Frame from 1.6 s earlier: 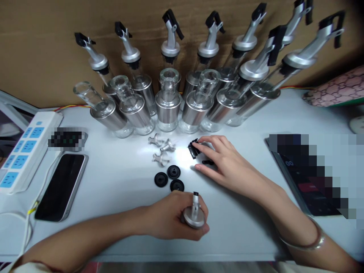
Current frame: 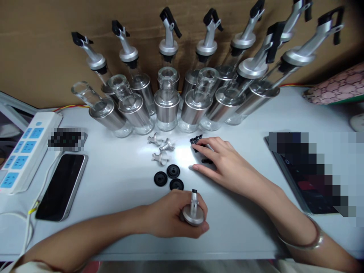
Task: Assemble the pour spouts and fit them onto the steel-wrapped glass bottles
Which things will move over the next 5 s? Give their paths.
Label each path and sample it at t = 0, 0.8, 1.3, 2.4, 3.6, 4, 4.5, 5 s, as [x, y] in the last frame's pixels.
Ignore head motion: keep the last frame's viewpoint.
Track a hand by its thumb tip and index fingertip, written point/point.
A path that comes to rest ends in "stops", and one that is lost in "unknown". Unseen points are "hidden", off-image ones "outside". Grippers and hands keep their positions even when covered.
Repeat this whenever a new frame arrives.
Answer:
tiny black spout cap: [194, 191] hidden hidden hidden [213, 161] [216, 162] [217, 160] [212, 159]
left hand: [209, 230]/[199, 222] [216, 238]/[195, 222] [215, 242]/[210, 226] [214, 239]/[210, 225] stops
right hand: [194, 165]/[192, 147] [192, 183]/[198, 197] [193, 180]/[214, 201] [210, 168]/[218, 164] [221, 164]/[212, 154] [220, 166]/[218, 161] [221, 163]/[218, 163] [214, 164]/[211, 155]

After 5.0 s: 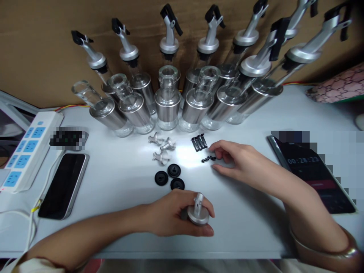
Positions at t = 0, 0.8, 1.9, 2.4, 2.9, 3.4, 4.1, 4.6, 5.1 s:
silver pour spout body: [198, 212] [196, 204] [197, 182] [199, 191] [198, 183] [193, 173] [163, 152] [197, 183] [195, 194]
round black stopper: hidden hidden [207, 178] [201, 176] [201, 175] [201, 174] [175, 148] [206, 180] [206, 194]
left hand: [215, 238]/[212, 223] [218, 228]/[207, 215] [200, 193]/[204, 172] [192, 183]/[191, 183] [194, 187]/[192, 179] [184, 175]/[188, 172] [170, 160]/[159, 163] [193, 186]/[176, 188] [190, 175]/[160, 197]
right hand: [215, 164]/[212, 155] [202, 183]/[198, 185] [209, 181]/[200, 178] [199, 171]/[201, 175] [198, 167]/[190, 177] [197, 165]/[200, 183] [224, 152]/[232, 162] [206, 170]/[208, 188] [202, 197]/[202, 202]

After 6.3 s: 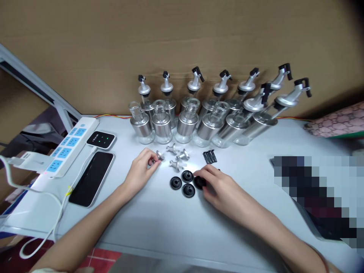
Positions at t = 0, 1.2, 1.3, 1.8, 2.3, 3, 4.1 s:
silver pour spout body: [158, 158] [170, 154] stops
round black stopper: [199, 182] [189, 185] stops
steel-wrapped glass bottle: [231, 127] [231, 127] [231, 127] [231, 127] [230, 128] [222, 188] [196, 213]
silver pour spout with black stopper: [254, 103] [254, 103] [254, 103] [254, 103] [252, 102] [252, 145] [224, 159]
black spout lever: [266, 93] [266, 93] [266, 93] [266, 93] [263, 93] [263, 122] hidden
left hand: [159, 161]/[157, 163] [184, 200]/[185, 173] [183, 199]/[185, 173] [181, 198]/[186, 179] [208, 246]/[223, 235] [204, 250]/[212, 182] [173, 242]/[197, 250]
right hand: [207, 186]/[192, 177] [191, 190]/[188, 167] [190, 192]/[186, 166] [218, 159]/[219, 144] [245, 100]/[253, 88] [242, 124]/[256, 141] [219, 129]/[233, 154]

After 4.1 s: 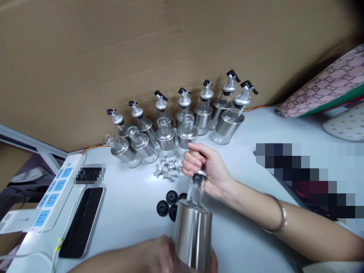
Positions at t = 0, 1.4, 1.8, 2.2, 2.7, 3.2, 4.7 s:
steel-wrapped glass bottle: [193, 234] [203, 235] [222, 210] [220, 135] [208, 133] [202, 137] [202, 137]
silver pour spout with black stopper: [200, 171] [221, 175] hidden hidden hidden [216, 148] [197, 219]
right hand: [187, 144]/[208, 163] [205, 196]/[198, 198] [218, 175]/[244, 189] [225, 123]/[248, 131] [211, 124]/[217, 128] [206, 146]/[204, 133] [198, 237]/[189, 207]

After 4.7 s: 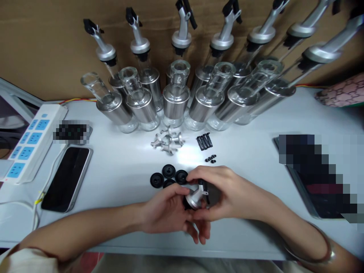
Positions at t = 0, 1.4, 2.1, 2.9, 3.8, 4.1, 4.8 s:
silver pour spout with black stopper: [195, 198] [196, 214] [196, 206] stops
black spout lever: [205, 193] [224, 147] [214, 140] [212, 139] [211, 139] [211, 139] [209, 136]
tiny black spout cap: hidden [202, 202] [199, 194] stops
left hand: [187, 188]/[201, 217] [215, 228]/[184, 237] [208, 221]/[185, 225] stops
right hand: [192, 215]/[188, 186] [229, 140]/[236, 149] [222, 145]/[219, 148] [213, 149]/[211, 141] [224, 144]/[210, 141] [230, 147]/[211, 142] [203, 161]/[197, 147]

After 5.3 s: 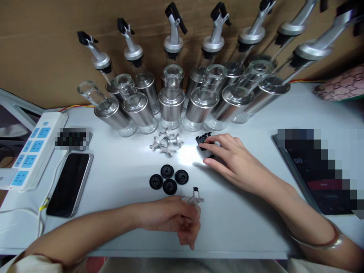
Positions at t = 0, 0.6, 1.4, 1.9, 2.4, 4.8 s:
silver pour spout with black stopper: [193, 201] [196, 210] [195, 215] [196, 213] [195, 213] [191, 208]
tiny black spout cap: [196, 189] [208, 177] [225, 160] [220, 156] [215, 157] hidden
left hand: [201, 215]/[185, 223] [207, 225]/[183, 235] [209, 232]/[187, 248] [211, 227]/[187, 246] [209, 227]/[187, 246] [196, 216]/[190, 219]
right hand: [204, 160]/[197, 149] [199, 198]/[198, 211] [221, 163]/[222, 167] [224, 158]/[219, 159] [219, 160]/[208, 153] [212, 160]/[208, 166]

